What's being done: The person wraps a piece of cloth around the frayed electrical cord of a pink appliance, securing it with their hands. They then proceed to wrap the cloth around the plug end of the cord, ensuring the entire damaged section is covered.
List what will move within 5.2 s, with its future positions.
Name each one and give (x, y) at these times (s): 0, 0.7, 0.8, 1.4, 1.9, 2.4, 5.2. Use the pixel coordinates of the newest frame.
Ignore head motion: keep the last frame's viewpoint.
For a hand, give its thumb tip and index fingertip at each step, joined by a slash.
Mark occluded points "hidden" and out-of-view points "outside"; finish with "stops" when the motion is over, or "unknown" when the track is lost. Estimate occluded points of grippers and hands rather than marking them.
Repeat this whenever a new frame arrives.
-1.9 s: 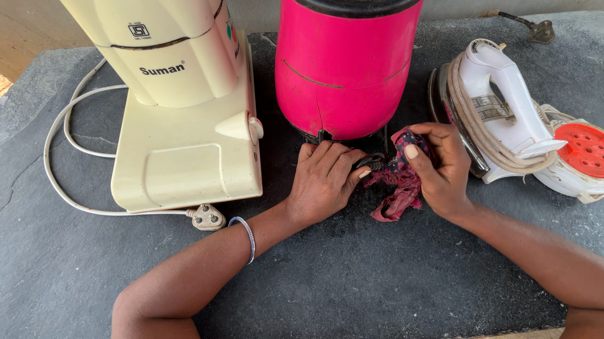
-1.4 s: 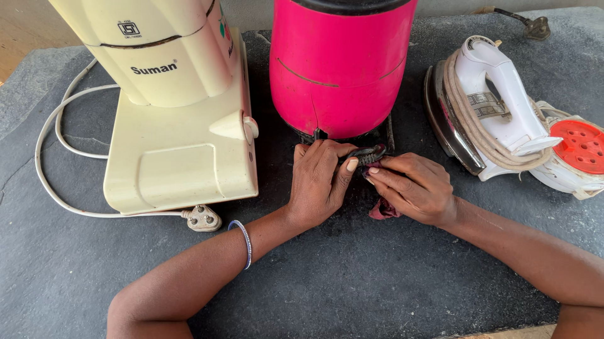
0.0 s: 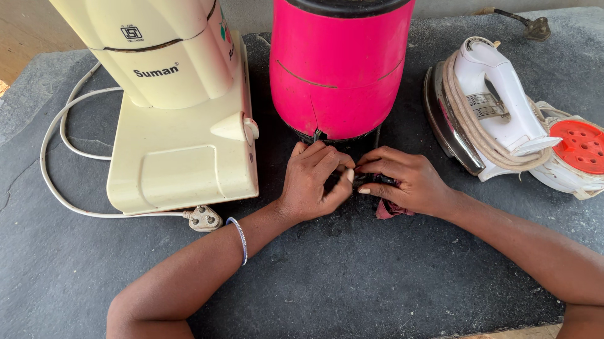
pink and dark patterned cloth rag: (388, 207) (379, 212) (378, 216) (376, 219) (377, 219) (377, 220) (368, 189)
black knotted power cord with plug: (363, 177) (347, 177) (347, 180) (344, 179) stops
left hand: (348, 173)/(348, 166) (314, 149)/(305, 147) (316, 145)/(312, 145) (313, 130)/(301, 129) (299, 117)/(311, 65) (333, 134)/(333, 64) (423, 23)/(409, 9)
right hand: (360, 195)/(359, 172) (356, 200)/(371, 179) (356, 203)/(371, 182) (352, 201)/(367, 184) (351, 201)/(365, 182) (351, 202)/(364, 183) (347, 192)/(357, 169)

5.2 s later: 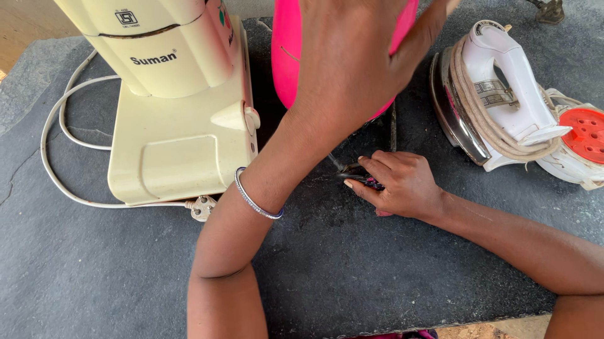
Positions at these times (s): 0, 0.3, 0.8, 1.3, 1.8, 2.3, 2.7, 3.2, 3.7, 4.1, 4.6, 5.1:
pink and dark patterned cloth rag: (375, 184) (382, 184) (385, 184) (390, 214) (398, 199) (409, 193) (432, 164) (486, 218) (456, 191) (366, 174) (379, 181) (417, 176)
black knotted power cord with plug: (347, 170) (361, 172) (357, 170) (344, 147) (331, 133) (354, 159) (375, 148) (389, 171) (383, 173) (325, 132) (357, 183) (371, 180)
left hand: (440, 7)/outside (345, 142)/(351, 129) (318, 170)/(333, 130) (331, 161)/(338, 130) (345, 174)/(360, 141) (343, 173)/(343, 154) (345, 173)/(343, 153) (336, 175)/(346, 149) (355, 191)/(357, 175) (355, 186)/(352, 171) (355, 192)/(355, 178) (354, 194)/(353, 180)
right hand: (353, 186)/(364, 162) (358, 185)/(373, 163) (358, 185)/(376, 167) (342, 159)/(370, 157) (352, 175)/(357, 143) (369, 170)/(368, 156) (417, 104)/(411, 99) (449, 154)/(460, 151) (405, 179)/(403, 140) (350, 195)/(353, 156) (364, 201)/(374, 168) (386, 181)/(387, 147)

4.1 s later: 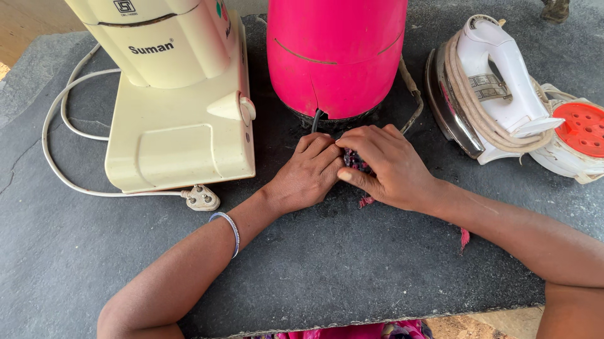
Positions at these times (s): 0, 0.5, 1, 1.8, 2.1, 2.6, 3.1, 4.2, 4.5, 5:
pink and dark patterned cloth rag: (355, 163) (369, 172) (407, 167) (410, 172) (405, 145) (426, 182) (356, 190) (407, 133) (407, 124) (410, 130)
black knotted power cord with plug: (315, 122) (348, 173) (361, 170) (355, 167) (360, 155) (289, 146) (282, 145) (362, 150) (364, 154) (367, 158)
left hand: (345, 176)/(342, 162) (345, 182)/(345, 169) (344, 184)/(343, 170) (343, 180)/(340, 166) (337, 169)/(333, 157) (351, 187)/(364, 152) (348, 196)/(338, 187) (334, 163)/(316, 185) (341, 170)/(324, 186) (345, 174)/(328, 186)
right hand: (338, 183)/(342, 145) (355, 191)/(364, 158) (376, 172)/(377, 139) (370, 167)/(371, 142) (382, 133)/(385, 106) (370, 146)/(382, 135) (356, 182)/(360, 172) (391, 133)/(388, 115) (398, 125)/(398, 101) (397, 123)/(394, 106)

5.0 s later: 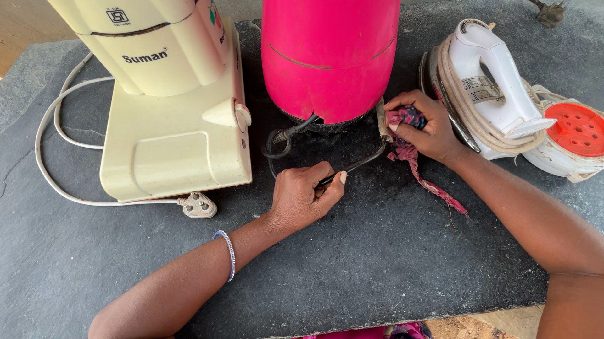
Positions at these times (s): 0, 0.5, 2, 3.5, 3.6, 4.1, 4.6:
pink and dark patterned cloth rag: (406, 132) (392, 133) (398, 127) (356, 170) (358, 167) (375, 140) (363, 161)
black knotted power cord with plug: (363, 161) (361, 159) (366, 162) (285, 143) (341, 174) (352, 159) (348, 170)
right hand: (393, 125)/(389, 108) (385, 141)/(376, 116) (383, 114)/(389, 97) (351, 185)/(343, 159) (357, 183)/(347, 154) (374, 156)/(364, 123) (364, 172)/(352, 144)

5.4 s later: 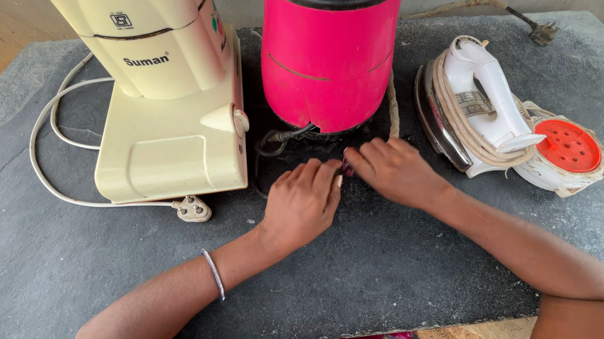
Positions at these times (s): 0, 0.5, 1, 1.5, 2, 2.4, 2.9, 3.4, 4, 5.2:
pink and dark patterned cloth rag: (346, 169) (342, 179) (374, 171) (386, 158) (375, 153) (373, 152) (360, 172) (396, 183) (396, 198) (351, 160)
black knotted power cord with plug: (274, 144) (272, 141) (368, 191) (378, 195) (369, 183) (271, 140) (352, 183) (358, 185) (356, 185) (278, 148)
left hand: (340, 178)/(333, 167) (350, 193)/(330, 202) (364, 208)/(339, 219) (370, 231)/(345, 239) (359, 210)/(338, 216) (350, 202)/(335, 201) (350, 196)/(329, 206) (352, 205)/(330, 207) (352, 201)/(331, 189) (340, 184)/(325, 185)
right hand: (366, 169)/(353, 152) (355, 176)/(347, 168) (371, 157)/(367, 155) (383, 142)/(378, 140) (373, 153)/(365, 138) (354, 191)/(337, 178) (360, 166)/(349, 152) (370, 160)/(355, 144) (370, 157)/(354, 148) (366, 172)/(346, 151)

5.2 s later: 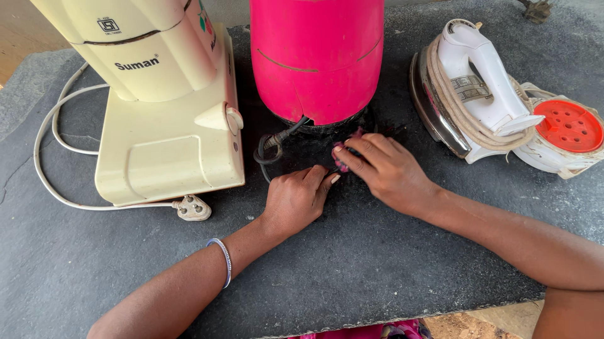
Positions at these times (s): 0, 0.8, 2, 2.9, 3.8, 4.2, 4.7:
pink and dark patterned cloth rag: (343, 156) (364, 142) (360, 162) (359, 161) (370, 162) (362, 177) (351, 179)
black knotted power cord with plug: (272, 149) (347, 164) (342, 169) (339, 171) (344, 167) (341, 190) (342, 194)
left hand: (334, 181)/(320, 183) (337, 183)/(321, 185) (339, 184)/(324, 185) (336, 184)/(320, 193) (328, 172)/(321, 174) (323, 186)/(327, 171) (351, 199)/(333, 190)
right hand: (359, 168)/(338, 148) (371, 148)/(360, 131) (366, 164)/(352, 139) (361, 164)/(349, 140) (369, 156)/(364, 133) (365, 185)/(358, 157) (353, 197)/(340, 166)

